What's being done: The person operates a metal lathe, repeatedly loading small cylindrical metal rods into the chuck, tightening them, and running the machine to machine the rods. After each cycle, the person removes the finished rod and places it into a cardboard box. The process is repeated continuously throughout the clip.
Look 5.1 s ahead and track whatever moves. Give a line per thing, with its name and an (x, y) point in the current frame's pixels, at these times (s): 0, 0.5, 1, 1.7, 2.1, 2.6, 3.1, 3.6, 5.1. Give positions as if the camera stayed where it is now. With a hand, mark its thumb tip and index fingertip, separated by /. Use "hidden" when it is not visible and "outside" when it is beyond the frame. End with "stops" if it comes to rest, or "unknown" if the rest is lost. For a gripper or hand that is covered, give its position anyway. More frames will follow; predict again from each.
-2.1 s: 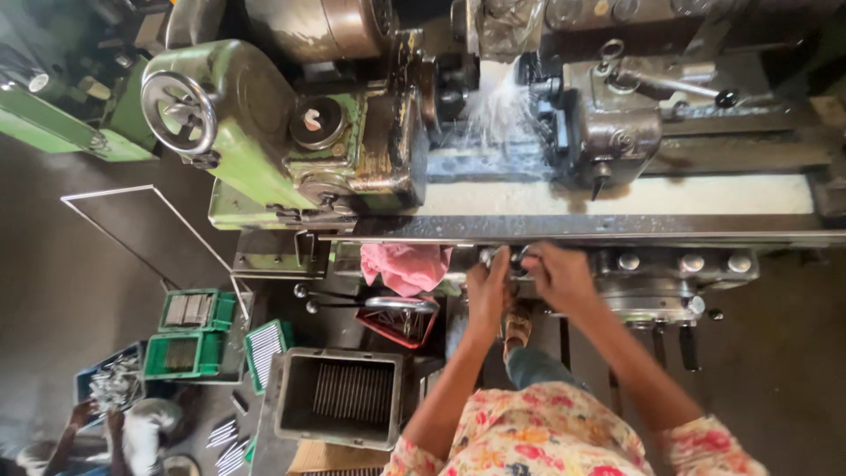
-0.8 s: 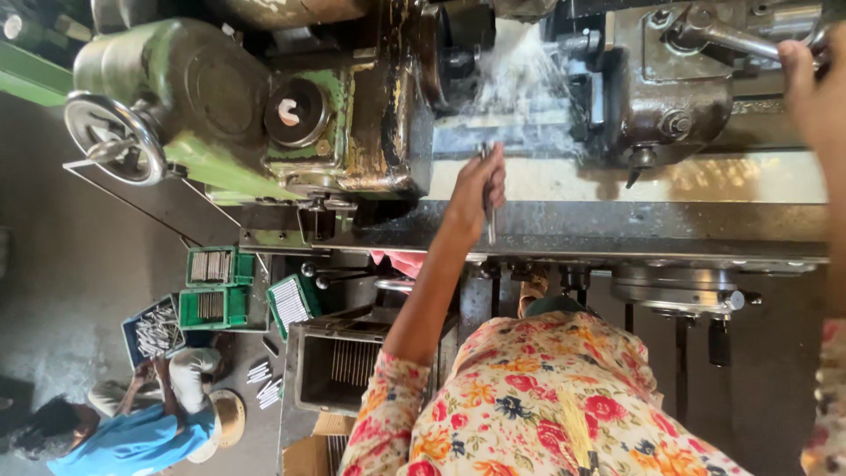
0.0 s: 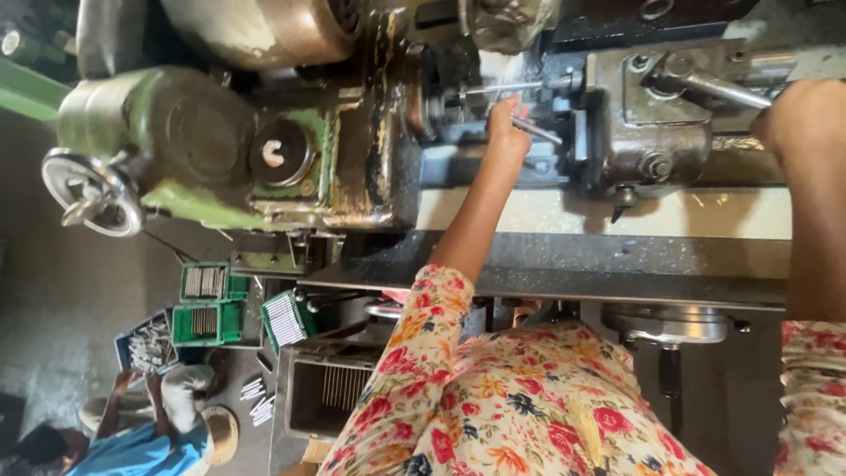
steel lever with black knob: (727, 90) (715, 106) (735, 92) (736, 87) (737, 89) (744, 90) (746, 94) (741, 102) hidden
small steel rod: (505, 87) (508, 99) (519, 128) (508, 121) (504, 112) (504, 107) (504, 103) (499, 103) (410, 327)
small steel rod: (534, 130) (518, 106) (514, 116) (507, 109) (505, 101) (505, 98) (510, 93) (509, 91) hidden
metal ring clamp (drive dog): (484, 127) (484, 118) (484, 110) (474, 104) (472, 97) (470, 96) (469, 97) (466, 98) hidden
metal ring clamp (drive dog): (463, 94) (464, 97) (472, 138) (464, 132) (461, 125) (461, 122) (460, 128) (457, 128) (409, 326)
left hand: (515, 70)/(513, 74) (494, 63)/(499, 72) (487, 87)/(489, 86) (479, 91)/(475, 91) (472, 80)/(474, 82) (469, 81)/(475, 83) (471, 75)/(476, 76) (467, 78)/(472, 77) (425, 307)/(428, 325)
right hand: (755, 124)/(785, 118) (751, 149)/(774, 152) (765, 121)/(792, 117) (767, 119)/(782, 111) (774, 123)/(795, 117) (771, 123)/(793, 107) (783, 126)/(791, 115) (774, 136)/(788, 121) (453, 306)/(452, 311)

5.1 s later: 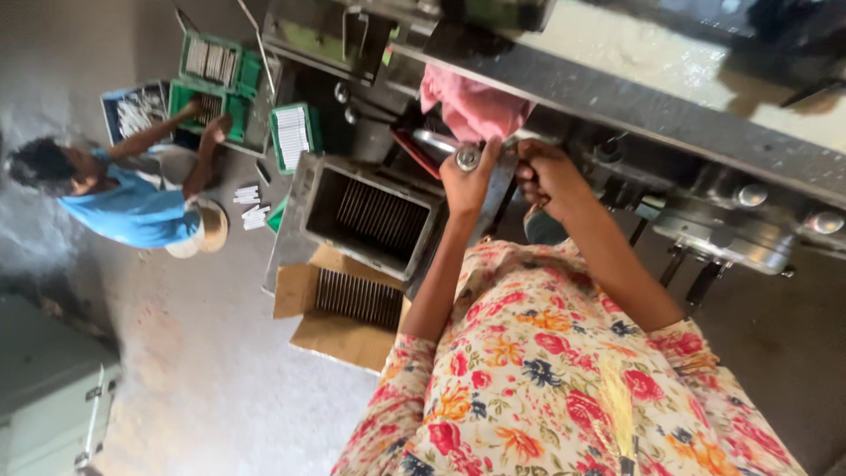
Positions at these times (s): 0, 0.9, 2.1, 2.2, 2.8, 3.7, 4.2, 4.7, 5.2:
small steel rod: hidden hidden hidden hidden hidden (540, 208) (514, 210) (520, 199) (514, 198)
metal ring clamp (drive dog): (468, 157) (471, 162) (682, 322) (690, 305) (688, 311) (552, 199) hidden hidden hidden
left hand: (493, 142)/(486, 164) (454, 156)/(469, 157) unknown
right hand: (523, 151)/(521, 156) (456, 182)/(480, 182) (692, 314)/(711, 313) (697, 305)/(718, 306) (694, 304)/(712, 306) (567, 205)/(570, 204) (546, 208)/(545, 205) (556, 193)/(548, 211) (523, 184)/(521, 179)

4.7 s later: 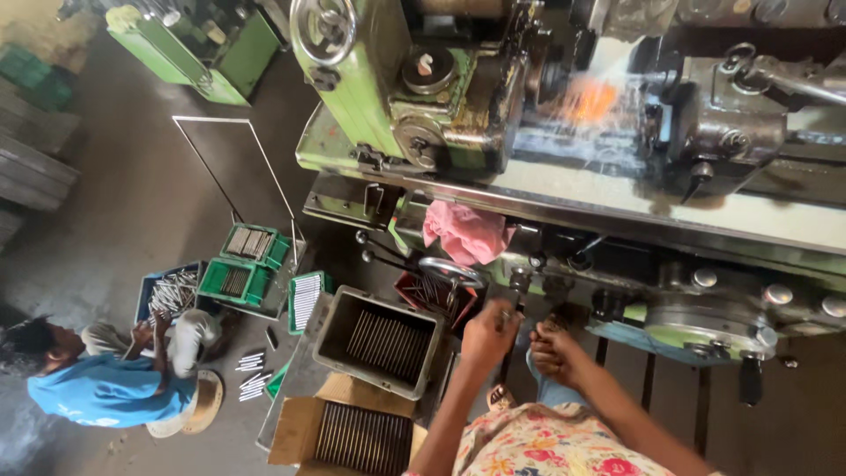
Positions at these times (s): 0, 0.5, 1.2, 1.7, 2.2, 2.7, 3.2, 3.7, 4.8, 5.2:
small steel rod: (504, 321) (500, 324) (495, 327) (501, 343) (502, 365) (498, 324) (514, 309) (540, 271) (573, 245) (571, 198)
metal ring clamp (drive dog): hidden hidden (497, 322) (492, 316) (516, 323) (502, 291) (521, 276) (547, 235) (578, 204) (580, 160)
left hand: (516, 315)/(507, 309) (498, 303)/(498, 303) (513, 323)/(508, 323) (495, 311)/(500, 328) (519, 317)/(504, 337) (511, 289)/(506, 308) (532, 277)/(524, 295) (563, 236)/(550, 256) (591, 201)/(586, 224) (596, 161)/(584, 179)
right hand: (537, 317)/(534, 334) (508, 316)/(506, 313) (519, 323)/(524, 316) (502, 308)/(514, 308) (534, 331)/(542, 328) (529, 303)/(534, 293) (546, 297)/(559, 293) (575, 256)/(585, 245) (710, 213)/(705, 213) (797, 95)/(830, 100)

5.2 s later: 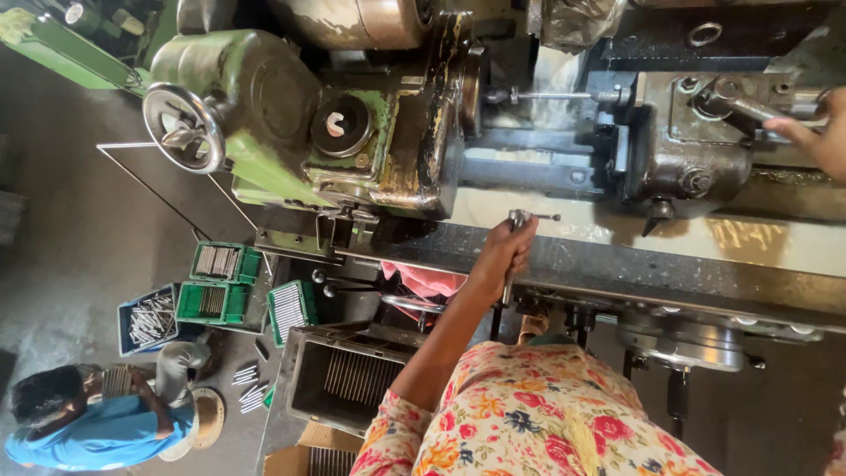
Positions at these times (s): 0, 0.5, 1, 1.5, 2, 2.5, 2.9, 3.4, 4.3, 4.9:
steel lever with black knob: (773, 118) (776, 122) (774, 123) (754, 139) (776, 121) (778, 117) (781, 117) (779, 117) (769, 112) (769, 112)
small steel rod: (553, 95) (553, 95) (562, 96) (569, 144) (554, 134) (540, 121) (542, 119) (541, 111) (503, 150) (361, 318)
small steel rod: (512, 262) (558, 169) (573, 117) (561, 133) (558, 128) (544, 117) (545, 114) (555, 106) (556, 95) (556, 95)
metal ring clamp (drive dog): (514, 95) (514, 95) (514, 95) (513, 118) (511, 140) (503, 121) (502, 119) (500, 121) (497, 112) (360, 314)
metal ring clamp (drive dog): (518, 218) (541, 136) (536, 130) (531, 124) (526, 119) (514, 108) (516, 104) (511, 105) (516, 97) (516, 97)
left hand: (533, 221)/(524, 237) (564, 126)/(559, 129) (556, 68)/(556, 77) (556, 86)/(553, 88) (526, 106)/(528, 108) (513, 93)/(517, 101) (516, 85)/(518, 86) (518, 91)/(520, 88) (519, 120)/(522, 115) (378, 306)/(377, 309)
right hand: (749, 116)/(785, 116) (762, 154)/(800, 155) (791, 165)/(825, 166) (769, 188)/(796, 193) (794, 159)/(812, 152) (800, 163)/(825, 158) (796, 153)/(818, 133) (796, 160)/(826, 145) (843, 358)/outside (625, 280)/(635, 264)

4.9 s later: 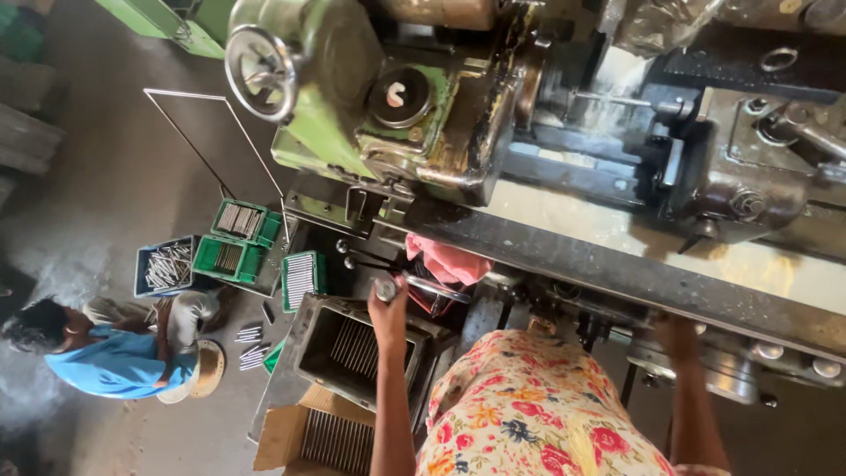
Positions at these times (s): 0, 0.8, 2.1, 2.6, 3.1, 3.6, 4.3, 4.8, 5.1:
small steel rod: (385, 291) (450, 355) (387, 363) hidden hidden hidden hidden hidden hidden
small steel rod: hidden hidden hidden hidden hidden hidden (439, 387) (473, 395) (463, 393)
metal ring clamp (drive dog): (385, 287) (475, 357) (619, 405) outside (624, 469) (576, 429) (517, 379) (486, 374) hidden
left hand: (403, 282)/(400, 286) (495, 346)/(471, 354) (395, 360)/(381, 352) unknown
right hand: (648, 296)/(662, 282) (501, 332)/(508, 357) (637, 400)/(643, 401) outside (623, 449)/(642, 450) (621, 450)/(643, 445) (529, 375)/(538, 370) (486, 370)/(491, 361) (490, 371)/(495, 391)

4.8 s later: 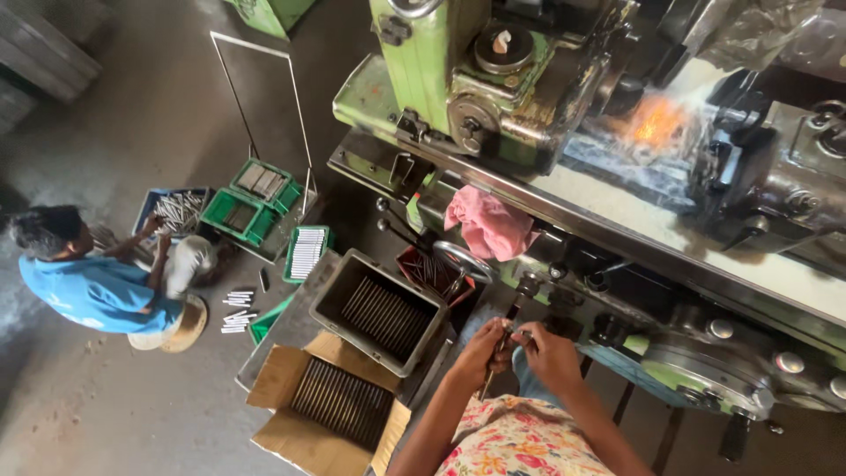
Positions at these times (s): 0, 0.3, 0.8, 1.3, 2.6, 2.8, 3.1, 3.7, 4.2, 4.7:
small steel rod: (494, 364) (493, 351) hidden hidden (483, 380) (480, 385) (515, 347) (544, 308) (577, 250) (606, 240)
metal ring clamp (drive dog): (518, 337) hidden hidden hidden (495, 341) (499, 340) (519, 336) (551, 281) (589, 229) (629, 210)
left hand: (501, 321)/(511, 326) (506, 345)/(507, 337) (481, 328)/(473, 320) (414, 349)/(416, 347) (509, 342)/(511, 344) (514, 345)/(513, 346) (538, 342)/(533, 343) (561, 284)/(555, 304) (605, 230)/(590, 254) (646, 208)/(619, 230)
right hand: (518, 335)/(524, 328) (517, 342)/(518, 362) (531, 341)/(524, 356) (504, 338)/(508, 337) (526, 362)/(525, 348) (529, 365)/(530, 353) (550, 360)/(552, 342) (591, 301)/(603, 291) (616, 253)/(641, 248) (661, 233)/(682, 221)

